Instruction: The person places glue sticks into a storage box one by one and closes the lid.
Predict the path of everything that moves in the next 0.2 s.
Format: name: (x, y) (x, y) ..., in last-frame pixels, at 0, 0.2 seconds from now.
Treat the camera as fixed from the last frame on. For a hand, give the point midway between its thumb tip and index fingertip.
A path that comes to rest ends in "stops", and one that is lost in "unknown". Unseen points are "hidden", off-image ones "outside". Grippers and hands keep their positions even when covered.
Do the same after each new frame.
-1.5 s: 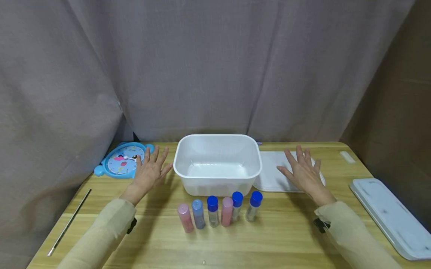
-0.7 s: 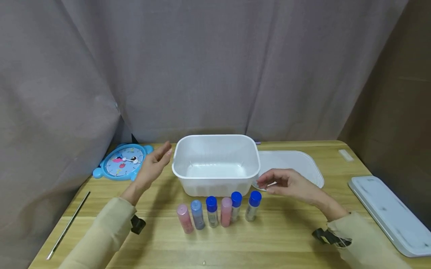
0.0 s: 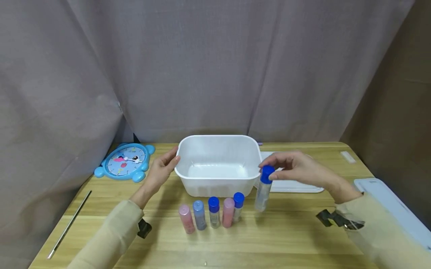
clear glue stick with blue cap: (264, 188) (250, 153)
right hand: (270, 171) (263, 141)

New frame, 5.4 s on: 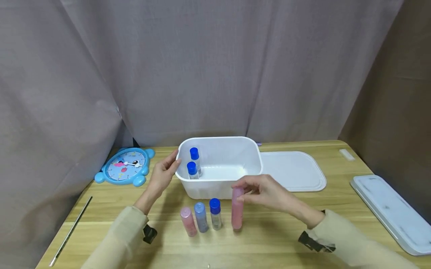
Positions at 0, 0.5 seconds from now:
pink glue stick: (237, 208) (224, 144)
right hand: (243, 191) (236, 129)

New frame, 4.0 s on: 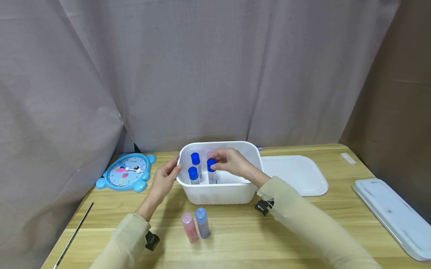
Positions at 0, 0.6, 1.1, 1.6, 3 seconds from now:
light blue glue stick: (203, 223) (203, 223) (203, 223) (205, 222) (228, 163)
right hand: (218, 163) (216, 166) (211, 189) (210, 211) (234, 149)

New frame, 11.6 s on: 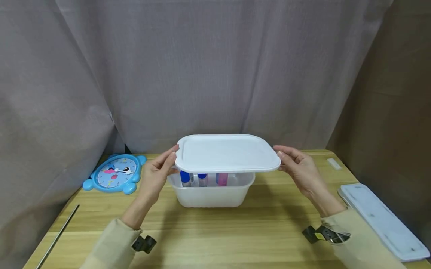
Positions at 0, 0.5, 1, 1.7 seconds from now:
white storage box lid: (227, 153) (213, 160) (212, 164) (212, 165)
left hand: (184, 150) (179, 158) (179, 163) (179, 165)
right hand: (281, 150) (262, 159) (259, 163) (260, 165)

